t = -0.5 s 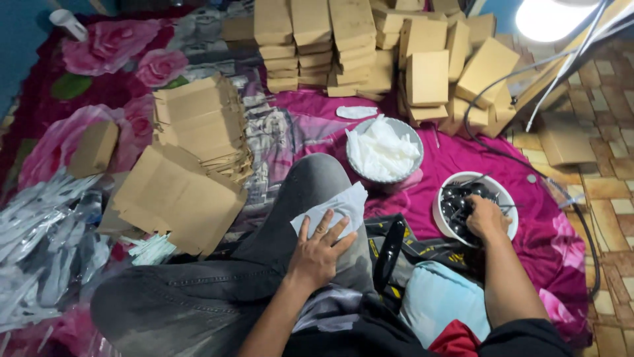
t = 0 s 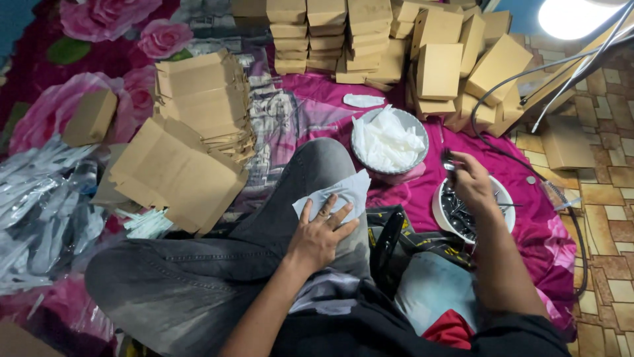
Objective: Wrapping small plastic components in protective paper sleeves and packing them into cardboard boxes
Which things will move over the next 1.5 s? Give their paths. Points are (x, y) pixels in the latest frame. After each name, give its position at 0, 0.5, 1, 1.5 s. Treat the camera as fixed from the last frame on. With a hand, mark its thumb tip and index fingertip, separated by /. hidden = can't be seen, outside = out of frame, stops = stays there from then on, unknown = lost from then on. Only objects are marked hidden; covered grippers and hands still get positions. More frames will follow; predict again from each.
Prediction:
black plastic cutlery: (449, 162) (335, 185) (332, 205) (330, 206)
left hand: (337, 234)/(358, 223) (338, 232)/(356, 220) (312, 216)/(293, 211) (312, 211)/(298, 223)
right hand: (461, 171)/(449, 153) (344, 199)/(333, 176) (347, 204)/(337, 196) (343, 203)/(339, 202)

